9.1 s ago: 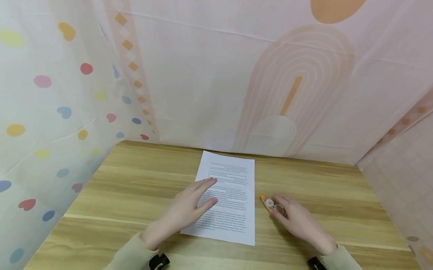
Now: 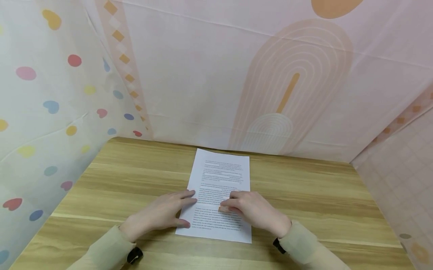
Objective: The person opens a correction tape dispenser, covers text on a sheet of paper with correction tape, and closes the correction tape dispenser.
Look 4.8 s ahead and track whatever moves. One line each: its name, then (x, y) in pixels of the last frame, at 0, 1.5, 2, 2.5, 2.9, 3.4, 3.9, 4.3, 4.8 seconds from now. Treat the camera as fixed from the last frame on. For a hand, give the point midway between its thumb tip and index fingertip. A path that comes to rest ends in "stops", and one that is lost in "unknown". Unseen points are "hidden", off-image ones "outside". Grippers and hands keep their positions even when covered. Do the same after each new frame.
orange and clear correction tape dispenser: (229, 208) (223, 203) (223, 202) (223, 203) (224, 202) (226, 203) (228, 203) stops

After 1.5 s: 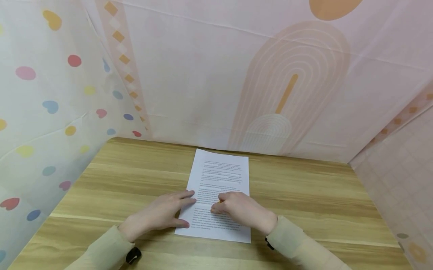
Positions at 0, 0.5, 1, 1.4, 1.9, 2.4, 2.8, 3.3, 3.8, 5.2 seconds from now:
orange and clear correction tape dispenser: (222, 202) (222, 202) (222, 203) (223, 202) (225, 203) (227, 203) (228, 203) (230, 203) (232, 203) (239, 204)
right hand: (206, 212) (206, 212) (207, 211) (208, 211) (210, 212) (212, 212) (214, 212) (216, 212) (218, 211) (225, 214)

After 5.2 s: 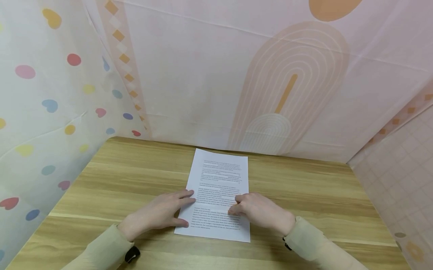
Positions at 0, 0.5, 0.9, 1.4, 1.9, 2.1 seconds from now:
right hand: (224, 213) (226, 213) (226, 212) (234, 200) (233, 198) unknown

